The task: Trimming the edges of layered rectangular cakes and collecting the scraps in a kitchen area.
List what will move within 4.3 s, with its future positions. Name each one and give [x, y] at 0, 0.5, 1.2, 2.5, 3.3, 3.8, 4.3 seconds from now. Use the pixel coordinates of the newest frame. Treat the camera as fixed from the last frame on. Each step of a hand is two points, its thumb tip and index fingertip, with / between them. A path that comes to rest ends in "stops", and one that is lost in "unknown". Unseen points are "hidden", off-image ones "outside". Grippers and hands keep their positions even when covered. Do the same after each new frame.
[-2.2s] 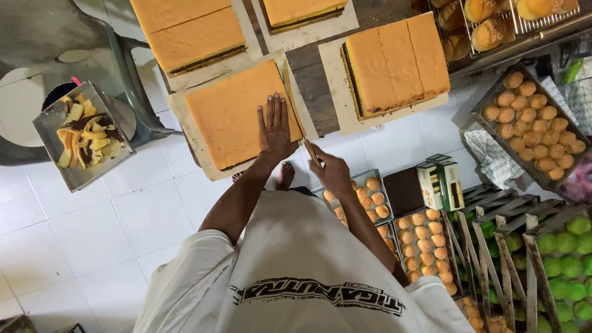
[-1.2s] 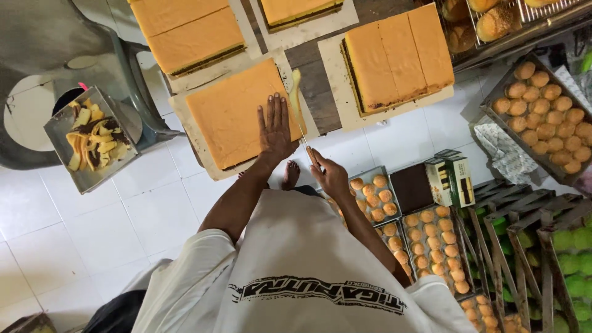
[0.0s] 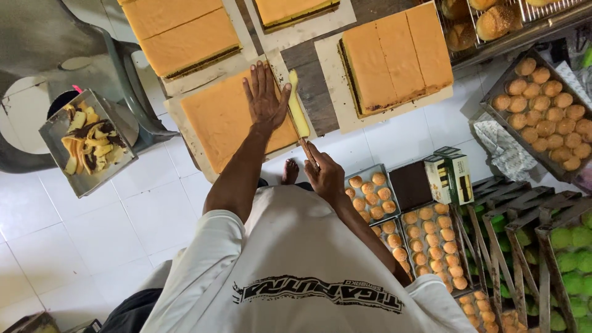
long knife with wooden handle: [293, 117] [292, 116] [285, 101] [291, 106] [296, 121] [297, 127] [299, 133]
left hand: [289, 85]/[266, 65] [290, 86]/[265, 66] [291, 88]/[266, 68] [282, 93]/[266, 69] [300, 143]/[280, 98] stops
right hand: [306, 163]/[311, 143] [308, 159]/[312, 138] [304, 148]/[304, 127] [309, 153]/[309, 132] [311, 165]/[313, 143] [310, 167]/[312, 146] [315, 172]/[314, 153]

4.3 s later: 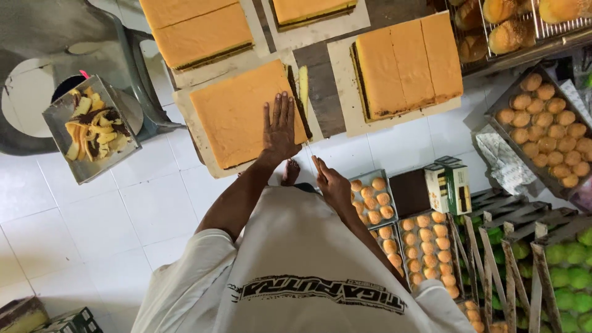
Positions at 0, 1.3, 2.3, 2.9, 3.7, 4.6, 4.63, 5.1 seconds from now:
long knife with wooden handle: [304, 133] [306, 114] [307, 118] [320, 115] [324, 69] stops
yellow and brown cake trimmings: [303, 98] [312, 100] [313, 100] [313, 100] [306, 86] [310, 83] [310, 84] [321, 80]
left hand: [300, 142]/[289, 99] [304, 146]/[289, 99] [302, 145]/[288, 101] [303, 158]/[284, 110] [295, 142]/[287, 112] [284, 141]/[277, 114] [285, 139]/[279, 115] [332, 125]/[338, 132]
right hand: [317, 173]/[317, 154] [315, 155]/[315, 133] [320, 167]/[325, 145] [335, 161]/[335, 141] [304, 114]/[325, 81] [314, 89]/[311, 73] [314, 88]/[311, 73] [332, 77]/[329, 60]

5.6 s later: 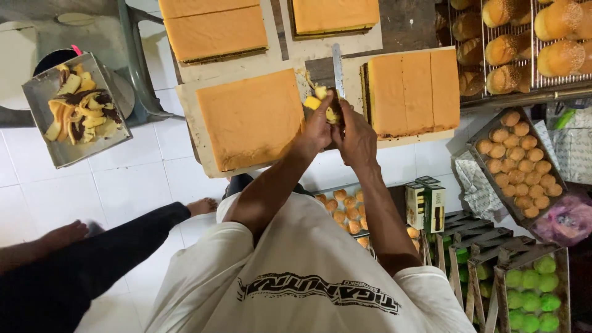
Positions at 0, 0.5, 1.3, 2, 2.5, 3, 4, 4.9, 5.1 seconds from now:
yellow and brown cake trimmings: [322, 105] [232, 88] [89, 119] stops
left hand: [330, 92]/[343, 103] [233, 83]/[237, 76] [136, 125]/[119, 120] [191, 170]/[184, 161] [190, 167]/[183, 160] [190, 172]/[182, 163] [187, 182]/[178, 175] [194, 181]/[184, 176] [192, 181]/[183, 176]
right hand: [335, 127]/[339, 104] [342, 133]/[345, 115] [320, 99]/[318, 73] [322, 93]/[310, 71] [320, 91]/[312, 83] [317, 108]/[308, 97] [323, 90]/[323, 86] [325, 127]/[320, 123] [314, 146]/[311, 139]

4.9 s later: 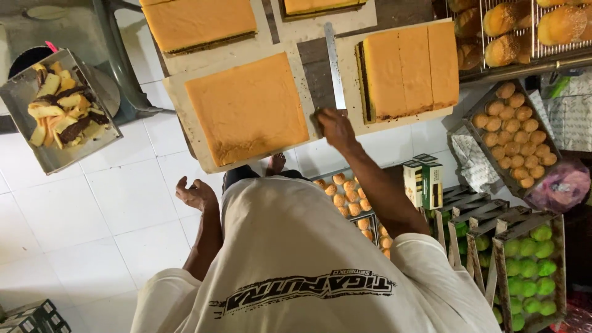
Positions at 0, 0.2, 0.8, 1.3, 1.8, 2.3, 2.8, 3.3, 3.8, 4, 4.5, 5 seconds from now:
long knife with wooden handle: [337, 85] [337, 85] [337, 85] [337, 85] [337, 85] [337, 85] [340, 95] [344, 92] [356, 109] [362, 116] [357, 116] [346, 116]
small clump of cake crumbs: hidden hidden hidden [318, 100] [289, 110] [177, 110] hidden hidden hidden hidden hidden hidden
left hand: [195, 183]/[185, 179] [194, 184]/[184, 179] [185, 172]/[175, 165] [244, 108]/[255, 96] [286, 86]/[303, 86] [166, 96]/[167, 83] [41, 132]/[37, 126] [197, 126]/[164, 121] [328, 107]/[314, 79] [325, 106]/[299, 79] [298, 123]/[288, 97] [275, 130]/[261, 107]
right hand: [326, 119]/[320, 114] [316, 139]/[313, 132] [314, 118]/[313, 110] [321, 95]/[318, 89] [297, 109]/[297, 101] [317, 104]/[320, 87] [341, 136]/[351, 118] [345, 136]/[353, 122] [352, 156]/[363, 141] [355, 161]/[364, 150] [339, 155]/[339, 153] [340, 156]/[334, 159]

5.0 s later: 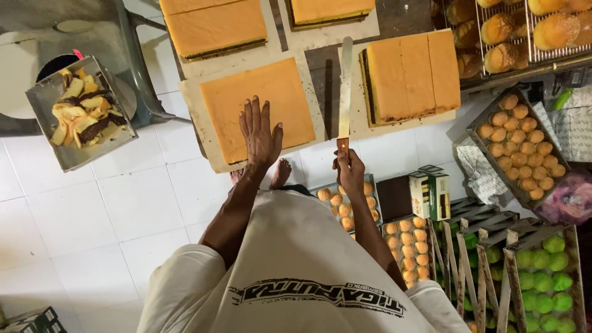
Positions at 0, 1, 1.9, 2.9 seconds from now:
long knife with wooden handle: [345, 107] [340, 111] [363, 108] [140, 66]
square metal scrap tray: [80, 113] [80, 113] [90, 110] [130, 78]
left hand: [279, 125]/[266, 103] [221, 144]/[208, 130] [120, 135]/[129, 132] [160, 154]/[150, 138]
right hand: [341, 153]/[336, 156] [335, 155]/[336, 150] [344, 158]/[345, 153] [218, 110]/[217, 90]

